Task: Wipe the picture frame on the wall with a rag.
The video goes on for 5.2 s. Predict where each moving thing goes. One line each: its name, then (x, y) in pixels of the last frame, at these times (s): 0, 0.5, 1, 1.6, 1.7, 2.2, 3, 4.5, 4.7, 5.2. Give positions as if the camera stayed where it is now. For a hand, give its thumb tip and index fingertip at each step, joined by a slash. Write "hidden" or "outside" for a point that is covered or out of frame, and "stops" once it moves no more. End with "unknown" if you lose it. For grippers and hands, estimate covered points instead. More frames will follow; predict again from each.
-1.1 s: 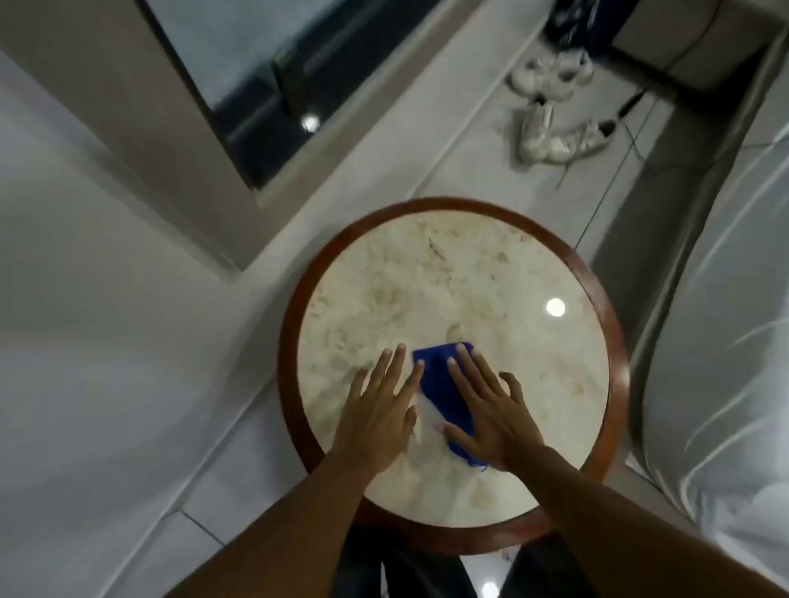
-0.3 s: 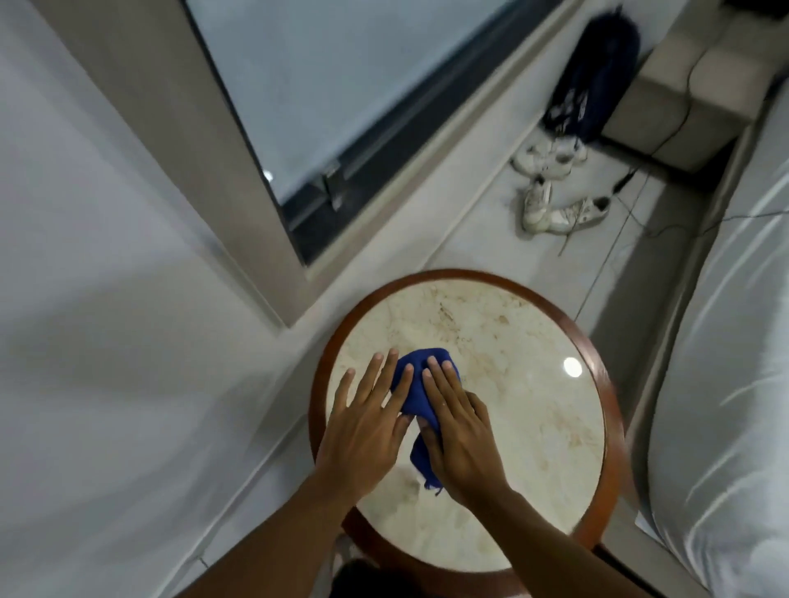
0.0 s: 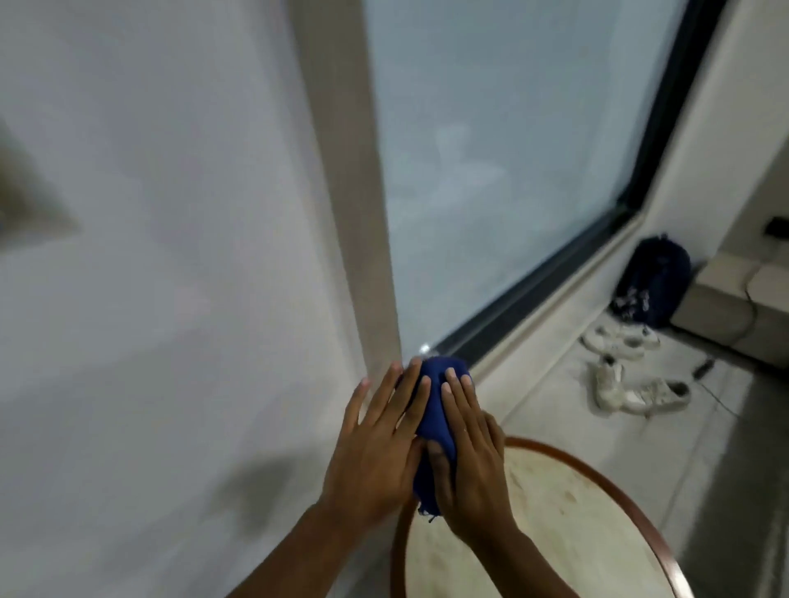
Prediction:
blue rag: (438, 422) hidden hidden hidden hidden outside outside hidden outside hidden

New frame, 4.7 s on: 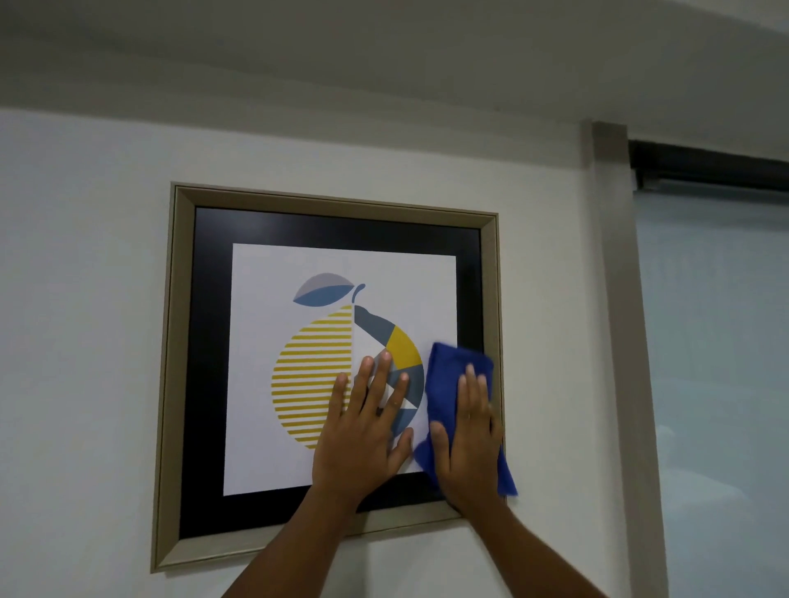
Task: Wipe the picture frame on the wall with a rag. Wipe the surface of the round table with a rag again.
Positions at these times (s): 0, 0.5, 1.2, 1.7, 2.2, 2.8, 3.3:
blue rag: (461, 413) (457, 302) (459, 398) (473, 307) outside outside outside
left hand: (410, 425)/(397, 370) (409, 425)/(398, 371) (409, 427)/(398, 371) (427, 428)/(411, 368) outside outside outside
right hand: (439, 412)/(465, 375) (437, 297)/(460, 264) (434, 395)/(458, 356) (471, 309)/(486, 279) outside/(763, 563) outside outside

